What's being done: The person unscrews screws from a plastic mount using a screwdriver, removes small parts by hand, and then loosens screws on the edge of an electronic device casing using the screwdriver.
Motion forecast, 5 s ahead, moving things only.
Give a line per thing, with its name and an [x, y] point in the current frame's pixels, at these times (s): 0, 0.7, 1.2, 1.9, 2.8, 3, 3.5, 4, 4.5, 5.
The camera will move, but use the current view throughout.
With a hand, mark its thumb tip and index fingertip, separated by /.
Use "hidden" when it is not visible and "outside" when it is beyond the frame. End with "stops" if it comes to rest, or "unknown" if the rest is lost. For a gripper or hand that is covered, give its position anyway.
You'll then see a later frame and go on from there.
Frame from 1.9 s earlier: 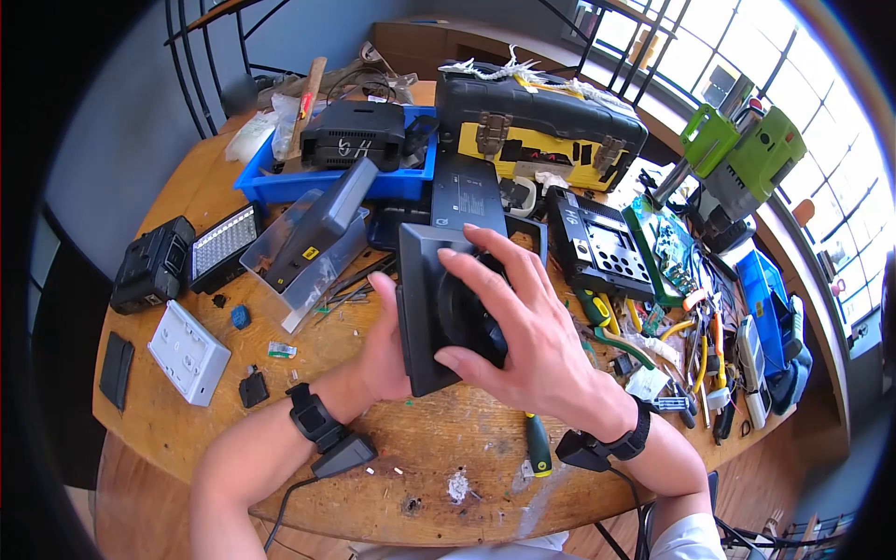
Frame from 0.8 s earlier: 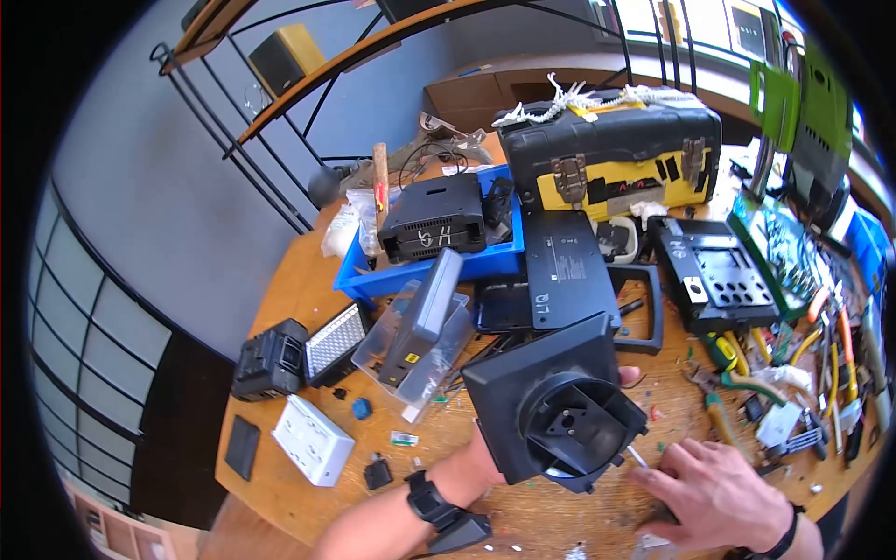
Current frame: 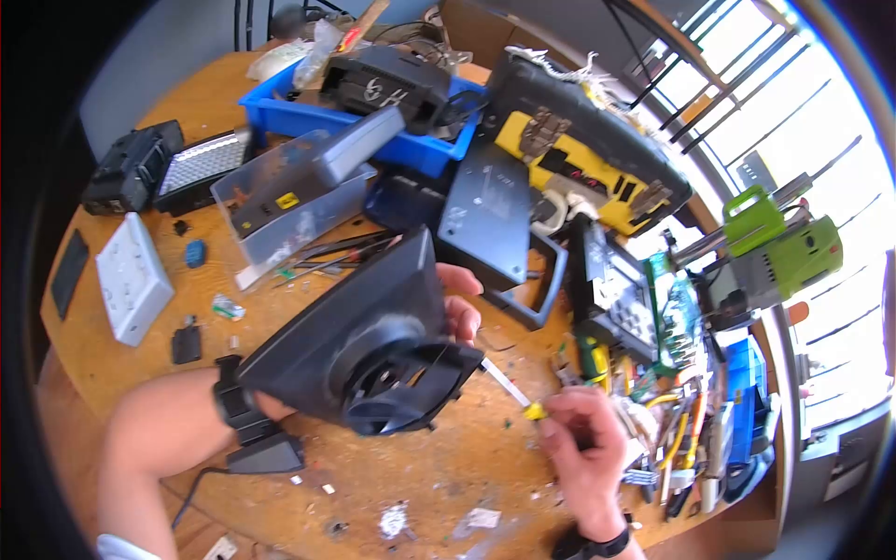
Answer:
black plastic mount with square base: [371, 350] [361, 342] [373, 344] [395, 356] [354, 361] [362, 368] stops
green and yellow screwdriver: [540, 414] [569, 388] [570, 381] [589, 442] [575, 414] [560, 404] [517, 424] stops
left hand: [397, 243]/[475, 293] [402, 228]/[409, 321] [409, 232]/[419, 309] [436, 311]/[440, 303] [398, 233]/[409, 325] [409, 240]/[415, 337] [419, 248]/[419, 339] stops
right hand: [540, 426]/[551, 406] [576, 424]/[570, 386] [568, 415]/[581, 375] [606, 438]/[608, 406] [561, 430]/[579, 398] [551, 420]/[569, 387] [504, 454]/[501, 428] stops

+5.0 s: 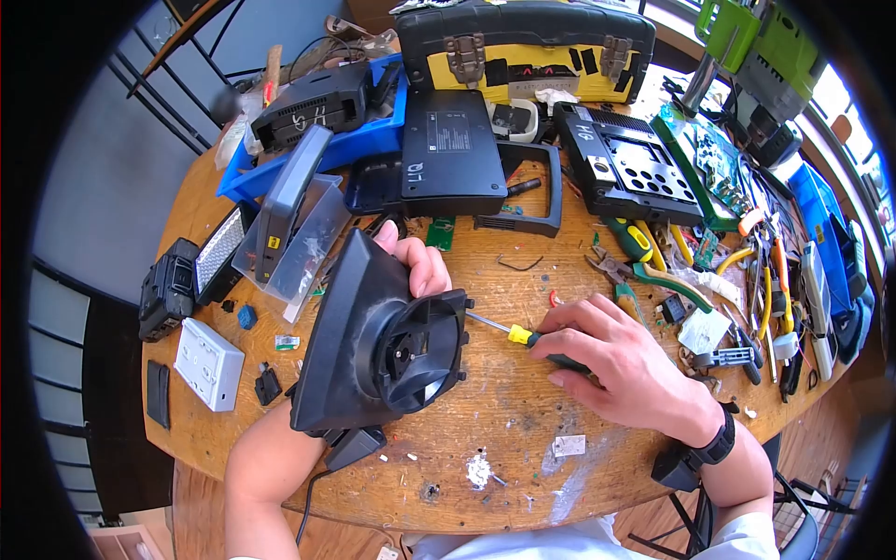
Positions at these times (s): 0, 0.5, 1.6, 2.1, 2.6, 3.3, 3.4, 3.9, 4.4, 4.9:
black plastic mount with square base: [374, 336] [372, 336] [373, 337] [369, 338] [365, 335] [368, 333] [366, 334] [373, 340] [382, 352] [381, 352]
green and yellow screwdriver: [533, 339] [533, 339] hidden [532, 339] [553, 323] [520, 381] [533, 377] [544, 351] stops
left hand: [386, 219]/[415, 293] [386, 219]/[414, 292] [389, 222]/[412, 292] [364, 218]/[408, 294] [339, 216]/[389, 280] [345, 220]/[395, 279] [345, 224]/[394, 278] [359, 224]/[409, 288] [355, 233]/[402, 297] [355, 235]/[404, 296]

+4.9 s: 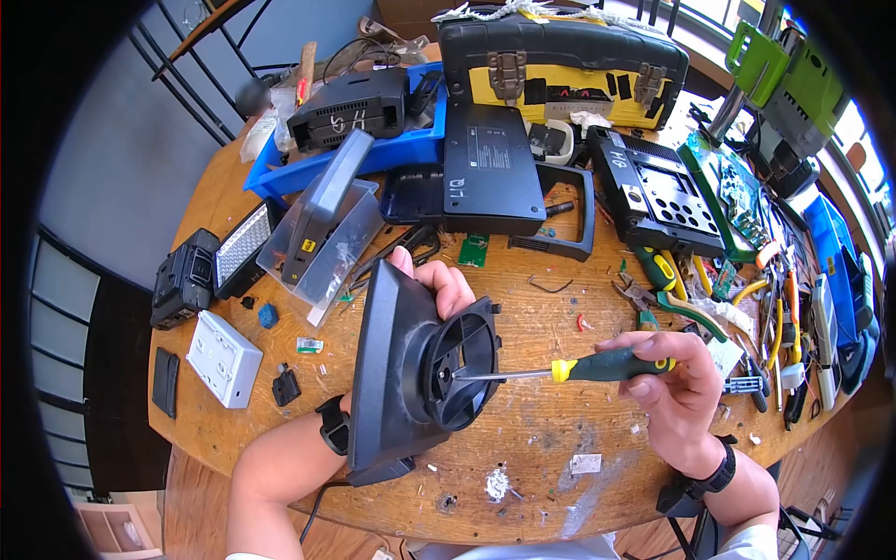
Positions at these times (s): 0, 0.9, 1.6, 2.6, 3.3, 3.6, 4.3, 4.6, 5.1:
green and yellow screwdriver: [575, 370] [569, 375] [575, 365] [568, 385] [581, 388] [571, 380] [546, 397] [586, 373] [576, 372]
left hand: [396, 247]/[442, 311] [401, 244]/[441, 316] [400, 247]/[445, 316] [416, 243]/[454, 324] stops
right hand: [624, 387]/[637, 352] [616, 389]/[629, 360] [625, 366]/[624, 341] [595, 389]/[597, 351] [611, 400]/[614, 366] [599, 402]/[609, 364] [577, 428]/[576, 387] [630, 385]/[625, 356] [617, 391]/[614, 360]

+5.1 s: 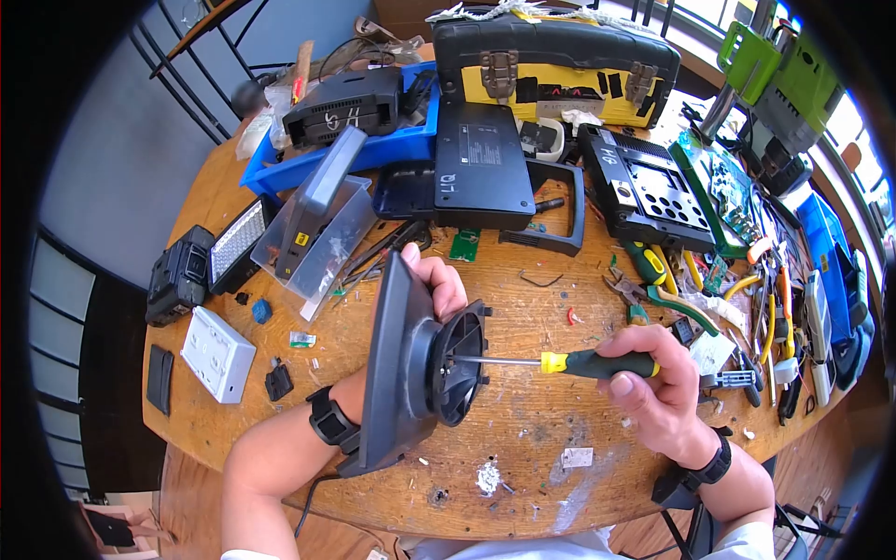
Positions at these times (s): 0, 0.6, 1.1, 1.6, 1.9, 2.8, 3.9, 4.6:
green and yellow screwdriver: [566, 363] [565, 364] [565, 368] [559, 360] [558, 359] [558, 362] [560, 365] [599, 351]
right hand: [607, 381]/[603, 351] [609, 379]/[606, 350] [608, 382]/[605, 353] [602, 348]/[591, 345] [599, 354]/[593, 350] [618, 377]/[611, 331] [606, 366]/[600, 316] [623, 331]/[570, 348]

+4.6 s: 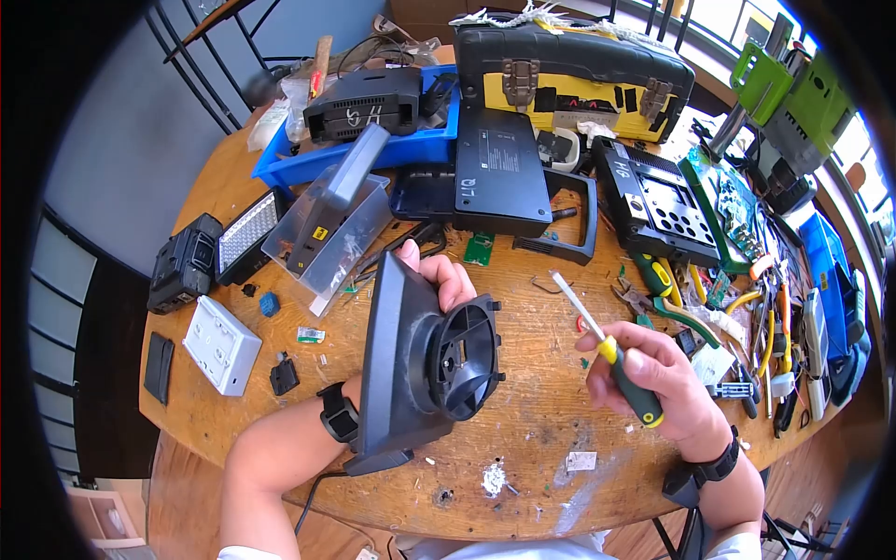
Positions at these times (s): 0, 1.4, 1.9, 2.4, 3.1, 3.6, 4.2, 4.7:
green and yellow screwdriver: [613, 357] [575, 336] [602, 362] stops
left hand: [411, 242]/[440, 306] [390, 237]/[445, 304] [400, 237]/[445, 303] [399, 237]/[446, 303] [402, 238]/[446, 304] [405, 237]/[446, 302] [459, 281]/[466, 295] [431, 259]/[460, 296]
right hand: [634, 339]/[580, 354] [583, 351]/[579, 329] [477, 368]/[486, 357] [477, 368]/[479, 353] [487, 367]/[483, 356] [483, 369]/[478, 357] [504, 378]/[512, 374] [618, 313]/[621, 307]

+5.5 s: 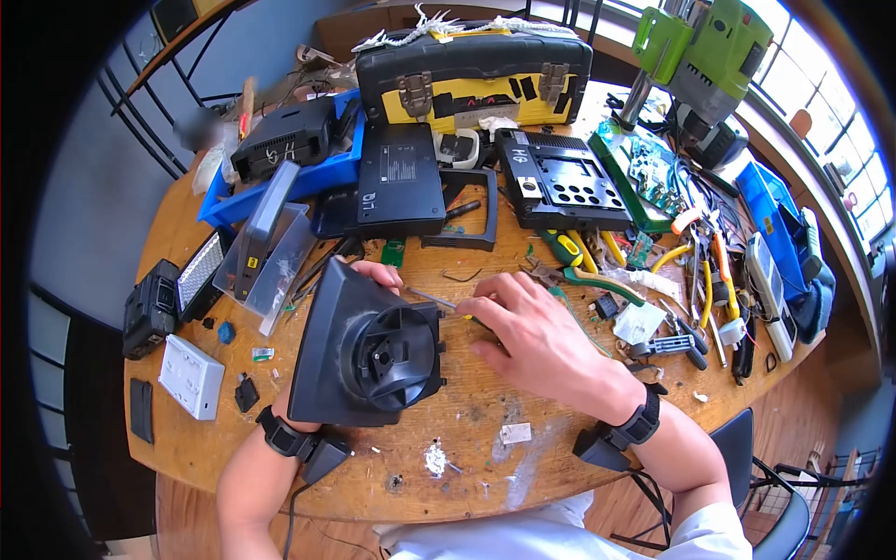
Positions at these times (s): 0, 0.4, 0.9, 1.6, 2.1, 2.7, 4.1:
black plastic mount with square base: [364, 349] [351, 348] [374, 362] [379, 371] [379, 373] [381, 348] [382, 363]
green and yellow screwdriver: [473, 315] [495, 260] [479, 297] [451, 306] [449, 308] [448, 288] [487, 309]
left hand: [329, 265]/[380, 284] [276, 282]/[352, 269] [327, 348]/[342, 303] [335, 354]/[350, 303] [335, 351]/[350, 304] [328, 324]/[348, 282] [325, 326]/[360, 300]
right hand: [480, 346]/[467, 307] [520, 293]/[520, 270] [567, 301]/[583, 238] [537, 347]/[566, 283] [538, 340]/[558, 286] [537, 322]/[549, 285] [544, 333]/[542, 289]

